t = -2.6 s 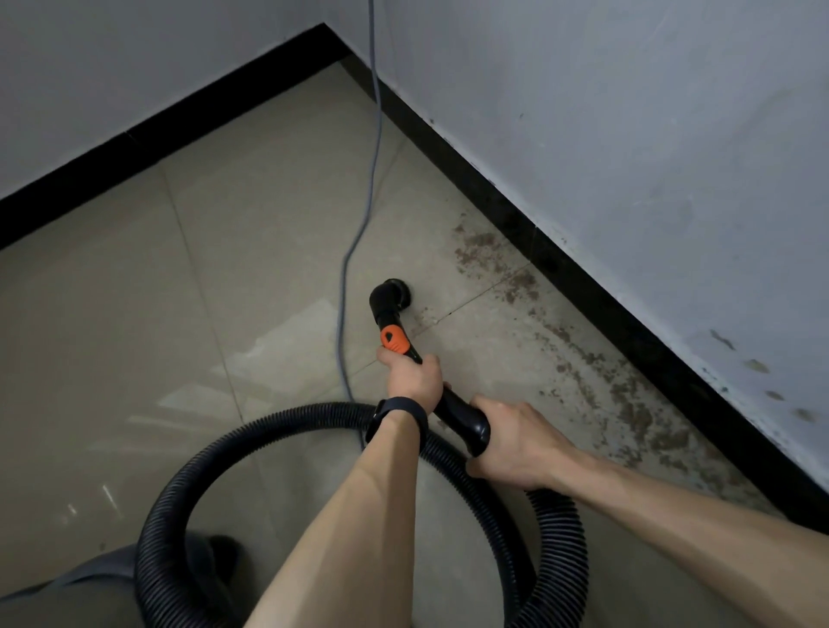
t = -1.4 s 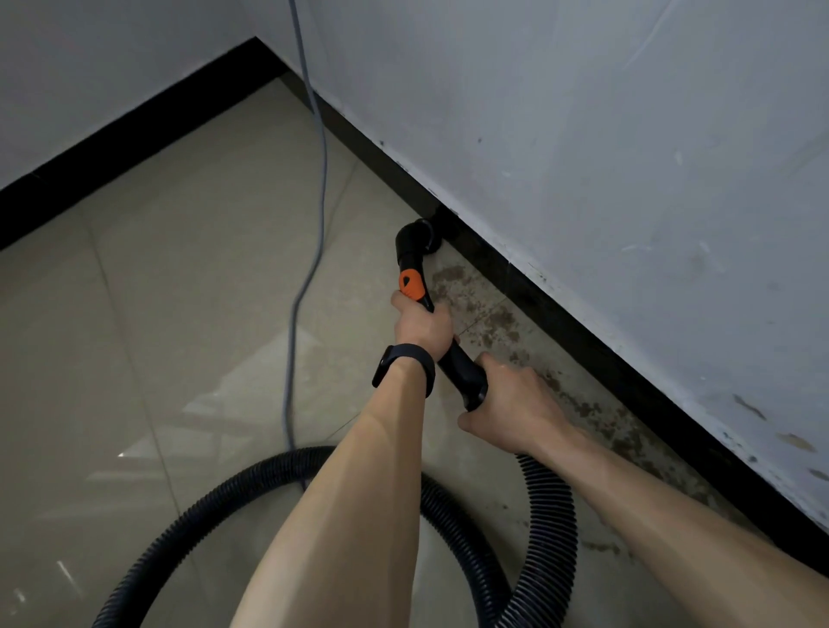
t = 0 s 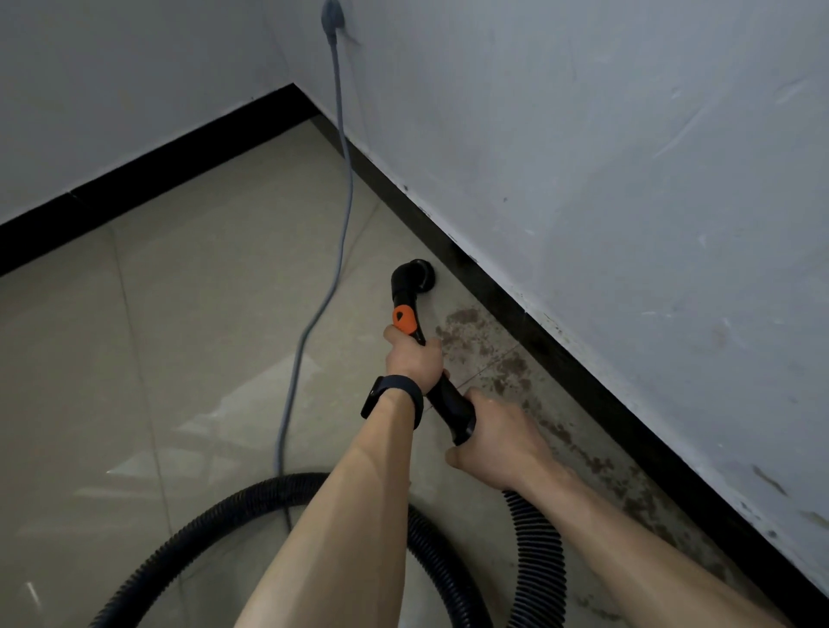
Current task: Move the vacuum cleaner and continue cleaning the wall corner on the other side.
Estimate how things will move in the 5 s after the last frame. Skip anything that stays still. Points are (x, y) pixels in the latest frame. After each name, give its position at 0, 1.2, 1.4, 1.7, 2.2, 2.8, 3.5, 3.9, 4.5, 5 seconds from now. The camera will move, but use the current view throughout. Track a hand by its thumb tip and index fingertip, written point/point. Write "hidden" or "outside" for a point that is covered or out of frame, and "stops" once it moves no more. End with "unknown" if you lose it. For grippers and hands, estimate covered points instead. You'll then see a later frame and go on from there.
black vacuum hose and wand with orange collar: (437, 386) (477, 535) (474, 555) (515, 626) (555, 579) outside hidden hidden hidden hidden
left hand: (432, 341)/(407, 333) (465, 466)/(448, 481) (462, 488)/(446, 496) (516, 554)/(484, 562) (405, 606)/(378, 569) (371, 607)/(329, 581) unknown
right hand: (454, 448)/(463, 423) outside outside outside outside outside unknown

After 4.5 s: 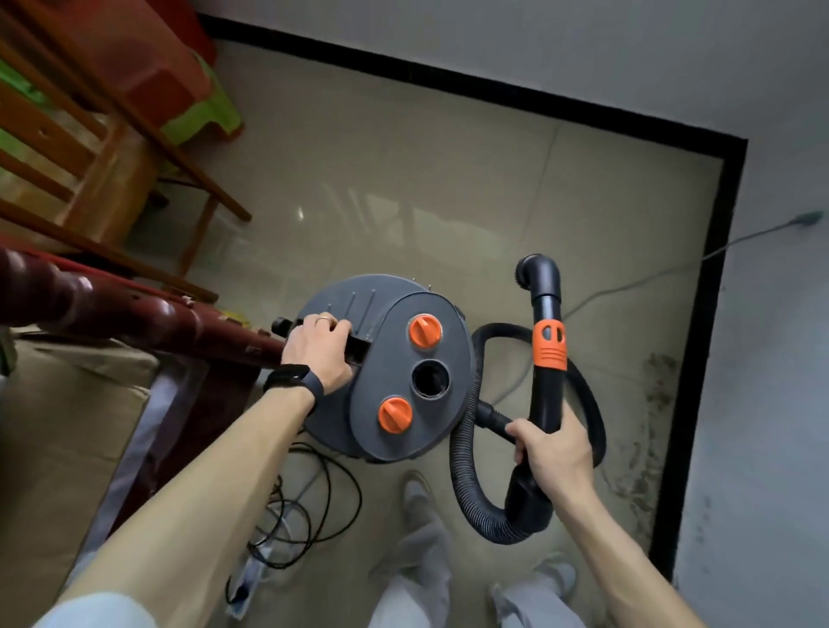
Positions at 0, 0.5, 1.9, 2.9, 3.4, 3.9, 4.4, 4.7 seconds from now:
black vacuum hose and wand with orange collar: (548, 386) (630, 393) outside outside outside outside (671, 432) (614, 426)
gray canister vacuum cleaner with orange knobs: (382, 366) (392, 421) outside outside outside hidden hidden hidden
left hand: (340, 361)/(344, 333) (367, 438)/(369, 428) outside outside (612, 534)/(606, 503) (625, 454)/(633, 445) (595, 467)/(593, 444) (568, 459)/(571, 441)
right hand: (515, 426)/(530, 432) (599, 430)/(615, 431) outside outside outside (823, 416)/outside (641, 427)/(646, 432) (588, 422)/(593, 425)

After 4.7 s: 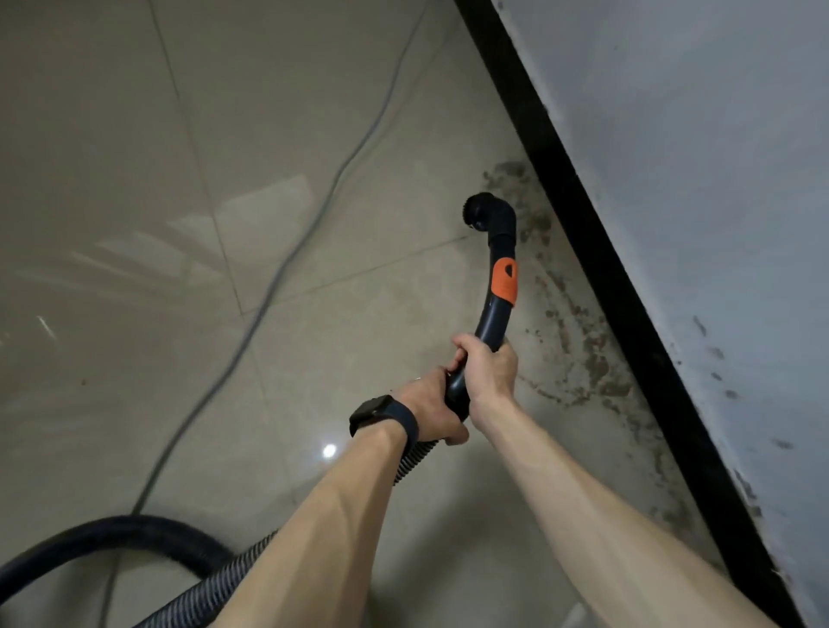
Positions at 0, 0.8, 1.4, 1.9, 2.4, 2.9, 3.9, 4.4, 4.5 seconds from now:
black vacuum hose and wand with orange collar: (495, 320) (428, 333) (447, 309) (451, 281) (456, 257) (464, 244) (423, 359) (455, 331) (455, 325)
left hand: (460, 439)/(452, 397) (407, 399)/(398, 374) (429, 356)/(418, 343) (431, 314)/(431, 300) (445, 298)/(439, 286) (460, 287)/(459, 272) (401, 409)/(397, 397) (427, 380)/(426, 360) (429, 373)/(429, 353)
right hand: (455, 343)/(465, 344) (418, 301)/(429, 305) (442, 271)/(448, 279) (456, 234)/(456, 253) (467, 200)/(473, 218) (463, 189)/(485, 199) (433, 320)/(445, 326) (466, 284)/(474, 289) (468, 278)/(474, 281)

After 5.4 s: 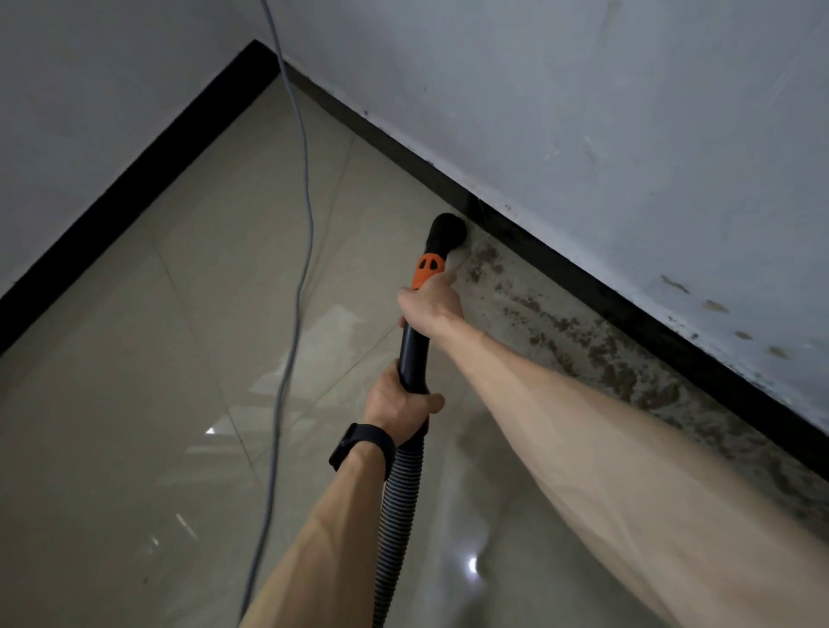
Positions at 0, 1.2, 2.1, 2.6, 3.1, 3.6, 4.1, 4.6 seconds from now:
black vacuum hose and wand with orange collar: (416, 339) (417, 329) (391, 389) (422, 341) (409, 312) (390, 326) (388, 417) (395, 473)
left hand: (440, 400)/(420, 380) (453, 383)/(440, 373) (421, 467)/(407, 456) (464, 399)/(454, 393) (450, 355)/(438, 348) (417, 379)/(403, 368) (401, 497)/(377, 464) (401, 553)/(374, 527)
right hand: (407, 294)/(430, 286) (405, 264)/(426, 260) (375, 340)/(402, 324) (405, 303)/(418, 282) (381, 280)/(402, 248) (385, 293)/(394, 277) (380, 384)/(389, 380) (384, 419)/(395, 418)

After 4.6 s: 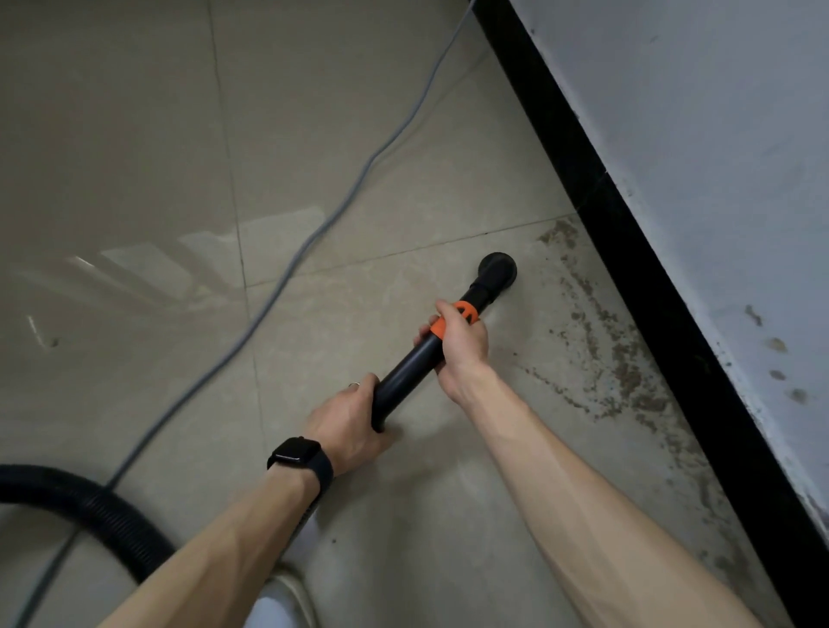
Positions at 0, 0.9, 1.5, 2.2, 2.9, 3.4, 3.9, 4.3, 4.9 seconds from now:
black vacuum hose and wand with orange collar: (421, 359) (474, 300) (498, 286) (412, 350) (398, 414) (435, 356) (474, 312) (490, 307) (506, 296)
left hand: (397, 427)/(379, 396) (471, 362)/(460, 334) (494, 337)/(482, 299) (393, 405)/(381, 362) (362, 462)/(359, 410) (401, 419)/(400, 374) (454, 387)/(446, 340) (493, 377)/(472, 342) (501, 360)/(483, 326)
right hand: (432, 308)/(440, 314) (493, 243)/(508, 251) (512, 230)/(523, 240) (433, 304)/(449, 305) (418, 379)/(430, 374) (454, 304)/(462, 310) (492, 260)/(497, 269) (504, 252)/(523, 263) (524, 244)/(536, 253)

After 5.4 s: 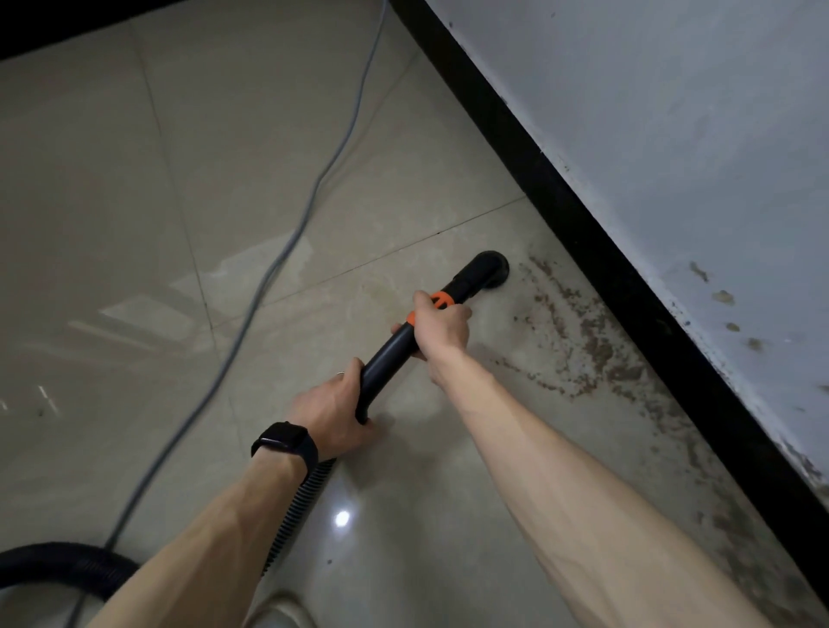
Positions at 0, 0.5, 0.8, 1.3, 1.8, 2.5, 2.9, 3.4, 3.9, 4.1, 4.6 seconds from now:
black vacuum hose and wand with orange collar: (395, 351) (354, 425) (385, 466) (342, 430) (376, 390) (433, 337) (458, 315) (433, 333) (391, 381) (393, 391) (443, 351)
left hand: (379, 414)/(363, 378) (308, 471)/(305, 439) (317, 479)/(325, 449) (267, 460)/(269, 431) (337, 447)/(329, 414) (428, 400)/(401, 372) (454, 375)/(429, 350) (424, 397)/(399, 364) (368, 441)/(347, 412) (375, 448)/(353, 420) (433, 412)/(407, 384)
right hand: (423, 297)/(437, 305) (402, 377)/(413, 390) (427, 440)/(430, 446) (377, 403)/(376, 411) (405, 343)/(408, 349) (449, 284)/(459, 290) (467, 260)/(481, 268) (453, 279)/(470, 289) (424, 329)/(438, 350) (429, 338)/(451, 352) (462, 299)/(480, 308)

